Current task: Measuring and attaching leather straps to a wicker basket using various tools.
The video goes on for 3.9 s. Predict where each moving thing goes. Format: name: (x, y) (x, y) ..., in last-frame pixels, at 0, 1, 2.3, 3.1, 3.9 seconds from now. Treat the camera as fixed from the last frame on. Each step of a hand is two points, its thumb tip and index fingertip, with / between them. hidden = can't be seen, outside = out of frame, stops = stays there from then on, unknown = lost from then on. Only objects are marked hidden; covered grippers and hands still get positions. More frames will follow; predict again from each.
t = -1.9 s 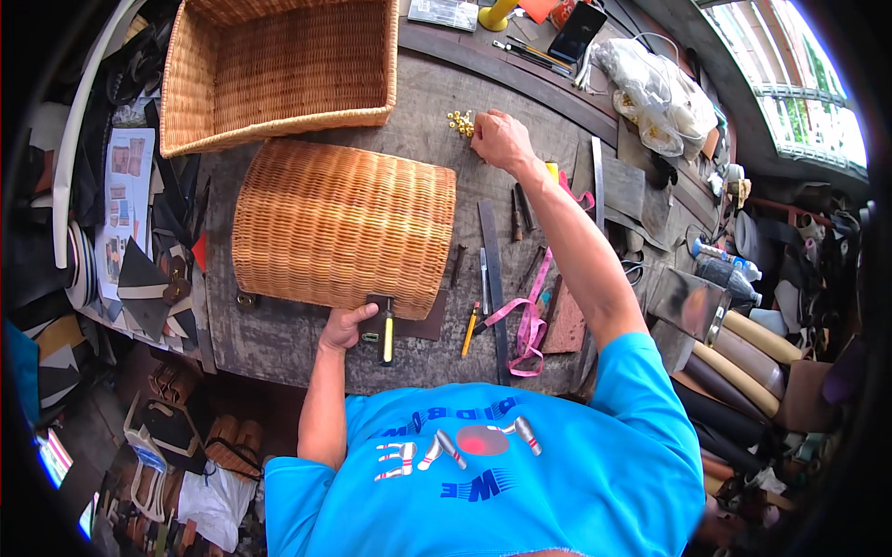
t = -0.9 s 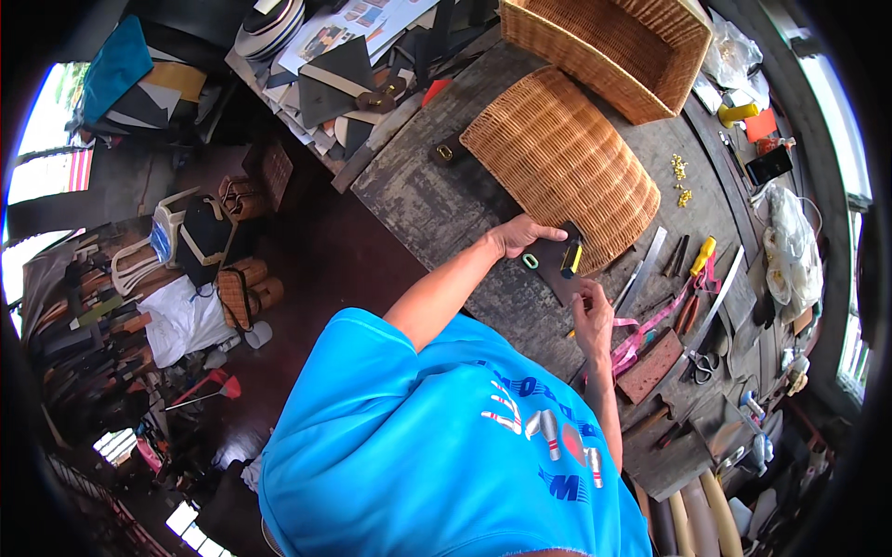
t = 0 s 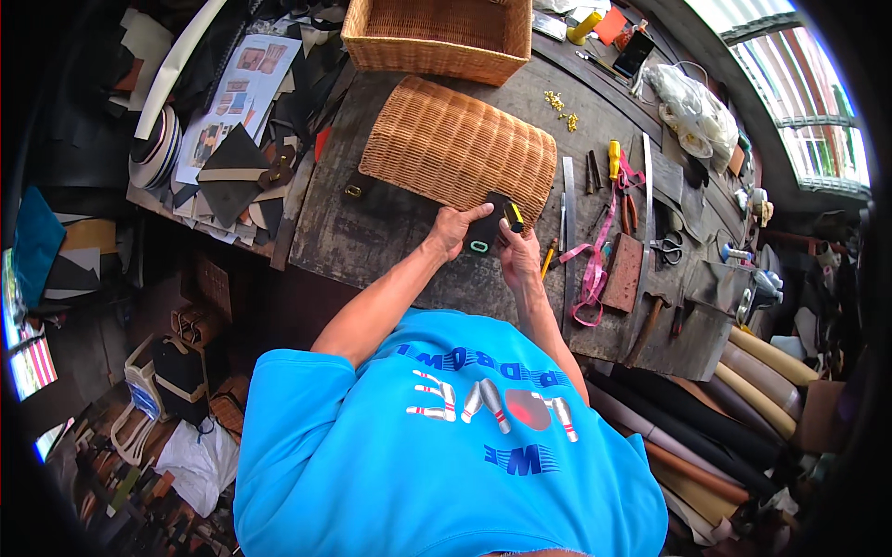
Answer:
curved wicker lid: (460, 150) (474, 145) (486, 146) (468, 149) (471, 147)
brown leather strap with brass clasp: (488, 227) (529, 220) (531, 221) (503, 216) (498, 213)
yellow and black awl: (513, 216) (563, 200) (562, 204) (527, 196) (522, 196)
long flat metal bar: (295, 202) (301, 199) (293, 248) (294, 233) (294, 233)
left hand: (491, 208)/(491, 196) (298, 266)/(281, 252) (294, 309)/(278, 301) (491, 196)/(501, 188) (499, 196)/(505, 186)
right hand: (506, 223)/(511, 212) (543, 200)/(544, 194) (543, 203)/(545, 197) (518, 199)/(521, 195) (509, 218)/(521, 207)

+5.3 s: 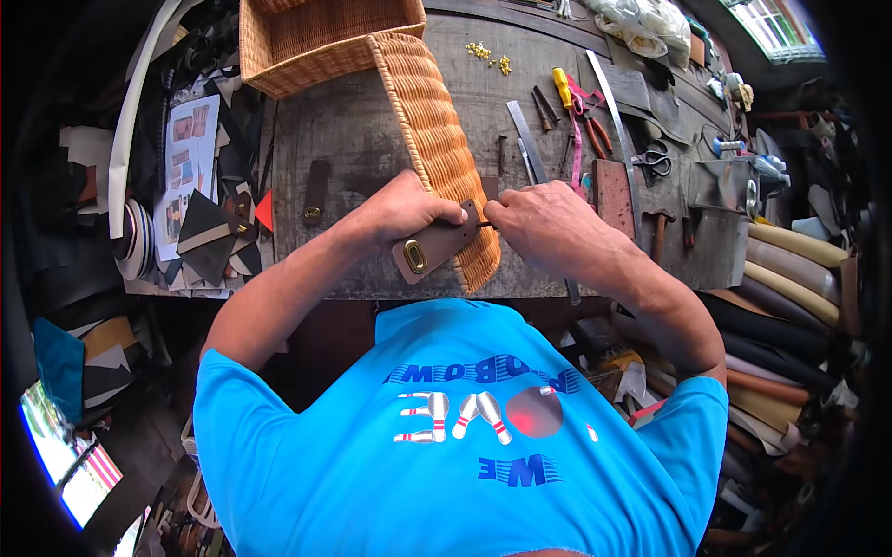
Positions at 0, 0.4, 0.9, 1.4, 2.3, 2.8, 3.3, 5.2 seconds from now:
curved wicker lid: (435, 150) (441, 152) (441, 162) (442, 155) (444, 161) (470, 183) (484, 188) (480, 186)
brown leather strap with brass clasp: (436, 242) (437, 256) (444, 263) (453, 261) (467, 270) (541, 260) (567, 244) (556, 247)
yellow and black awl: (488, 224) (515, 232) (543, 241) (546, 248) hidden hidden hidden hidden
small brass rivet post: hidden hidden hidden hidden (374, 179) (490, 247) hidden hidden
left hand: (466, 216)/(472, 189) (471, 226)/(479, 211) (495, 31)/(480, 31) (483, 66)/(480, 63) (370, 171)/(373, 164) (484, 251)/(490, 242) (502, 253)/(506, 252) (497, 256)/(499, 254)
right hand: (508, 230)/(512, 221) (488, 253)/(483, 237) (493, 264)/(497, 254) (501, 264)/(505, 256) (501, 260)/(495, 245) (523, 275)/(513, 251) (539, 273)/(531, 256) (533, 273)/(520, 256)

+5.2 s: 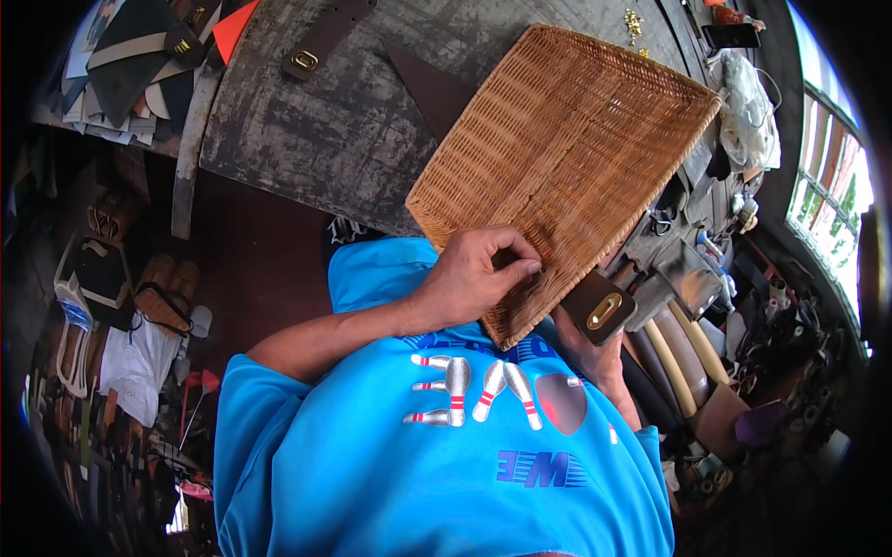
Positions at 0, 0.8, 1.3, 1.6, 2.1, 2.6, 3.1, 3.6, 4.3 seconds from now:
curved wicker lid: (560, 174) (562, 174) (562, 173) (562, 173) (559, 171) (557, 170) (560, 169) (510, 101) (452, 90)
brown leather strap with brass clasp: (596, 304) (595, 304) (596, 304) (599, 302) (592, 308) (599, 306) (596, 297) (376, 156) (334, 163)
yellow and black awl: hidden hidden hidden hidden hidden hidden hidden (494, 266) (453, 253)
left hand: (532, 267)/(532, 263) (532, 269)/(530, 266) (530, 273)/(531, 268) (530, 299)/(537, 268) (537, 330)/(537, 268) (547, 331)/(534, 268) (546, 326)/(537, 277) (434, 219)/(439, 201) (377, 184)/(393, 167)
right hand: (555, 305)/(556, 285) (553, 306)/(557, 285) (554, 305)/(556, 285) (557, 308)/(555, 288) (546, 309)/(552, 283) (544, 304)/(551, 274) (554, 305)/(553, 284) (459, 224)/(485, 211) (407, 198)/(418, 153)

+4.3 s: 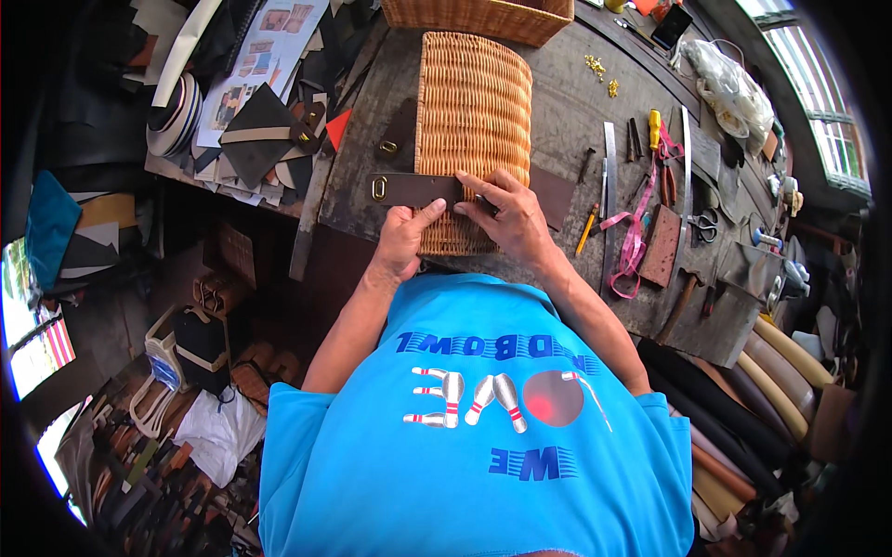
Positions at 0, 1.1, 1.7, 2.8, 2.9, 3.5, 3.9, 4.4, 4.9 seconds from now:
curved wicker lid: (474, 136) (479, 143) (492, 141) (506, 128) stops
brown leather strap with brass clasp: (415, 191) (418, 203) (430, 206) (455, 198) (458, 199) (461, 204) (454, 195) stops
yellow and black awl: (484, 205) (583, 210) stops
left hand: (444, 202)/(453, 194) (453, 216)/(450, 202) (466, 219)/(466, 207) (496, 205)/(501, 198) (498, 205)/(503, 199) (501, 211)/(503, 205) (488, 207)/(498, 201) (489, 206)/(503, 196) (473, 213)/(486, 194)
right hand: (464, 210)/(463, 176) (594, 127)/(597, 123) (600, 75)/(606, 79) (516, 215)/(517, 203) (517, 213)/(521, 202) (514, 208)/(527, 191) (540, 240)/(563, 207) (495, 272)/(516, 173) (500, 219)/(502, 179)

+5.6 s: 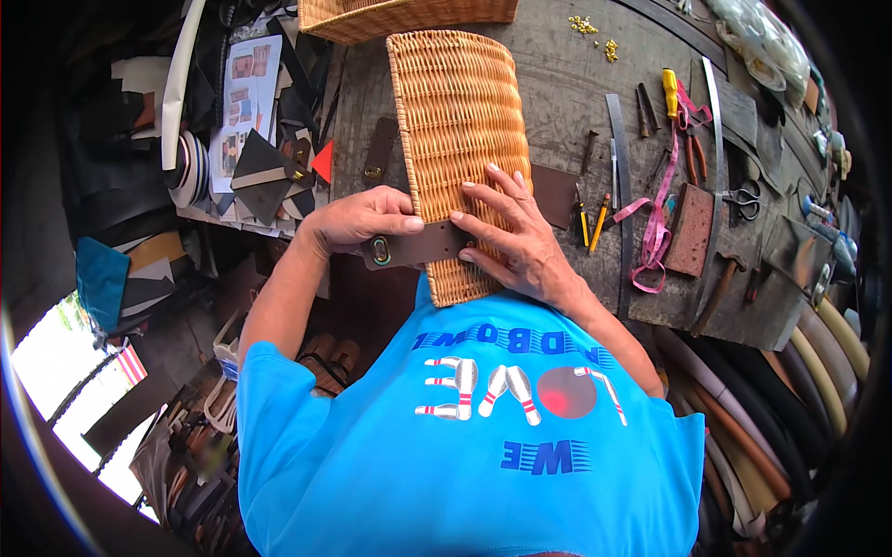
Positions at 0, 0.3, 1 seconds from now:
curved wicker lid: (459, 156) (456, 157) (440, 172)
small brass rivet cap: (468, 242) (468, 244) (447, 248)
left hand: (413, 215)/(439, 228) (439, 243)/(457, 213) (416, 245)/(435, 219)
right hand: (471, 255)/(457, 219) (470, 256)/(455, 219) (511, 260)/(527, 217)

